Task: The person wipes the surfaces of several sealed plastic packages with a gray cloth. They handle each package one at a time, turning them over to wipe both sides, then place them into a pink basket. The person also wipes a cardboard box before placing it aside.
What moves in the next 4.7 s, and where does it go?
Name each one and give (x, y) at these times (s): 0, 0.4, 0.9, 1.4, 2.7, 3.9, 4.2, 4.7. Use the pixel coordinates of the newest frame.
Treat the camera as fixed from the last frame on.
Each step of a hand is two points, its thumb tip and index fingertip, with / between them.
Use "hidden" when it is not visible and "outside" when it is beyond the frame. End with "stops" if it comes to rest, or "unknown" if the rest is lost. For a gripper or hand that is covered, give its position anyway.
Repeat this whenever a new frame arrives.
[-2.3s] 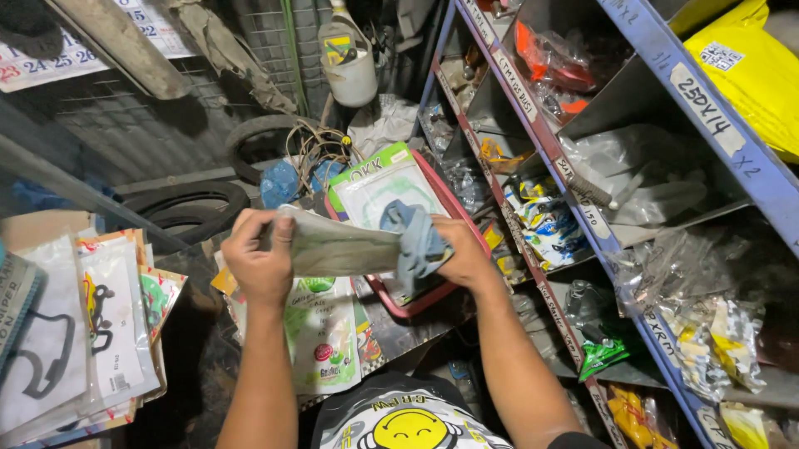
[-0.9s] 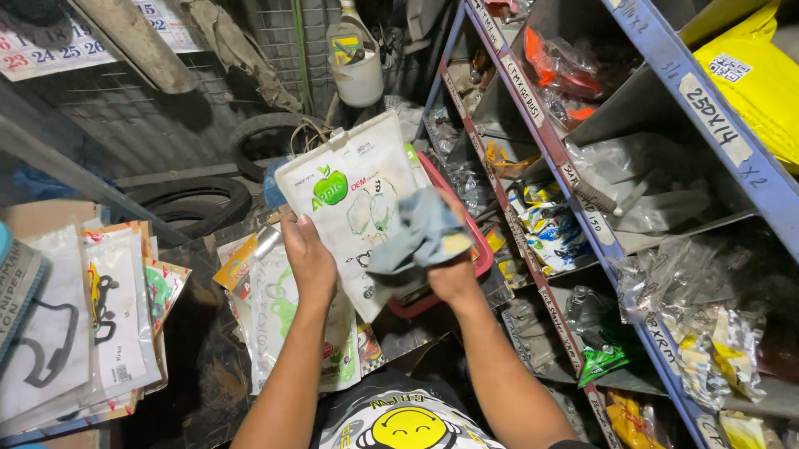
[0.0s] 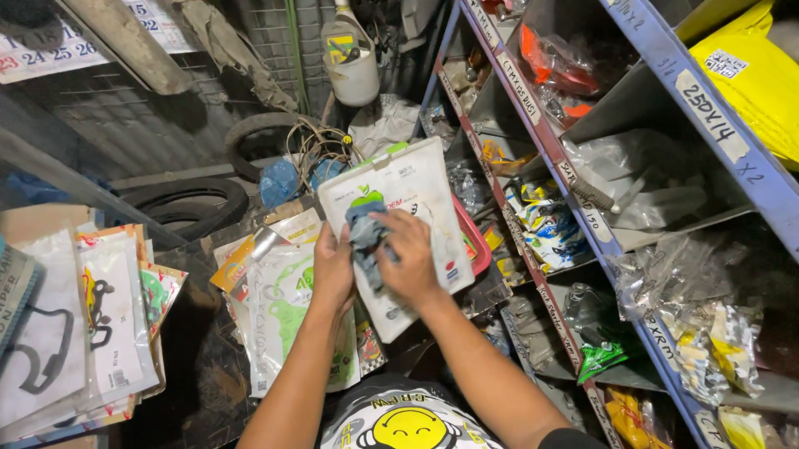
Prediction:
gray cloth: (367, 239) (370, 221) (403, 214) (424, 205) (368, 242) (392, 229) (379, 240) (417, 220)
white package with yellow and green gaskets: (397, 237) (417, 255) (412, 260) (409, 251) (414, 225) (431, 272) (428, 258) (425, 251)
left hand: (345, 228)/(347, 212) (384, 265)/(371, 215) (363, 243)/(361, 217) (355, 241)/(359, 223) (339, 219)/(347, 202) (373, 234)/(382, 208) (367, 236)/(375, 209) (353, 228)/(358, 207)
right hand: (372, 244)/(382, 251) (362, 240)/(373, 228) (397, 219)/(407, 222) (426, 206)/(434, 200) (369, 251)/(362, 227) (401, 238)/(378, 218) (385, 241)/(368, 221) (416, 226)/(413, 201)

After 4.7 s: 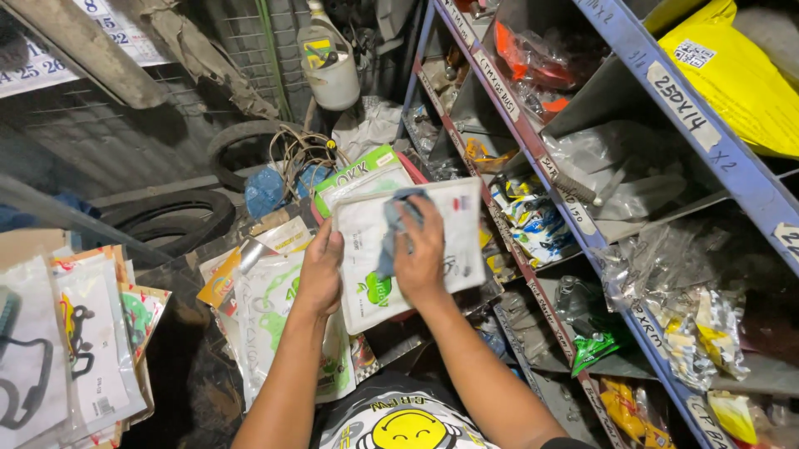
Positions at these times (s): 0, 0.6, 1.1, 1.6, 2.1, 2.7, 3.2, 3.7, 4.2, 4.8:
gray cloth: (398, 222) (399, 224) (414, 226) (439, 228) (431, 228) (398, 223) (352, 256) (413, 209) (427, 233) (459, 270)
white package with yellow and green gaskets: (409, 252) (398, 248) (406, 265) (380, 268) (388, 284) (381, 243) (388, 238) (399, 259) (367, 225) (403, 241)
left hand: (336, 234)/(340, 213) (330, 233)/(335, 210) (348, 238)/(359, 219) (305, 237)/(321, 224) (318, 246)/(296, 210) (334, 241)/(338, 223) (335, 240)/(345, 223) (352, 258)/(361, 243) (319, 239)/(329, 221) (347, 254)/(369, 249)
right hand: (397, 228)/(393, 204) (404, 228)/(402, 198) (416, 211)/(419, 191) (438, 196)/(445, 205) (420, 202)/(432, 203) (405, 212)/(404, 172) (350, 253)/(348, 211) (422, 190)/(415, 168) (440, 205)/(431, 192) (502, 210)/(472, 220)

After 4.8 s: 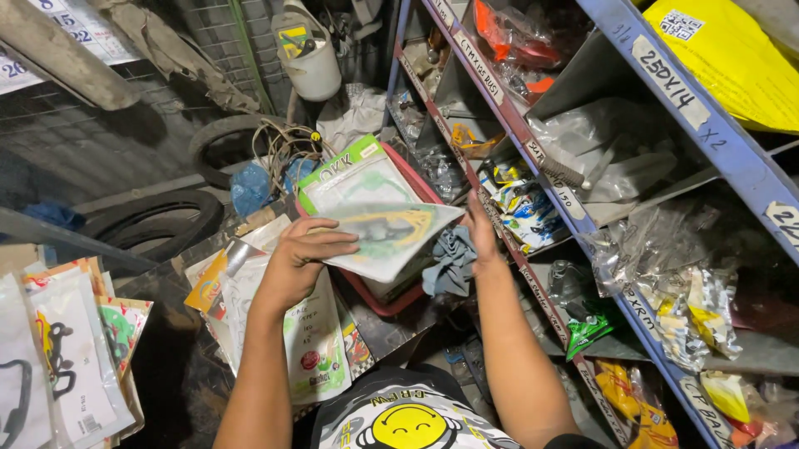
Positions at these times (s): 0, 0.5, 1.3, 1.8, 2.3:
gray cloth: (451, 262) (437, 271) (456, 279) (416, 288) (356, 329)
white package with yellow and green gaskets: (390, 237) (361, 218) (386, 225) (374, 225) (374, 225)
white package with light green gasket: (292, 327) (292, 327) (292, 327) (292, 327) (263, 346)
left hand: (334, 254)/(355, 247) (329, 248)/(306, 214) (372, 254)/(341, 231) (324, 265)/(323, 258) (248, 331)/(223, 329)
right hand: (492, 199)/(462, 210) (434, 228)/(430, 225) (454, 237)/(456, 230) (394, 250)/(393, 242) (323, 302)/(333, 293)

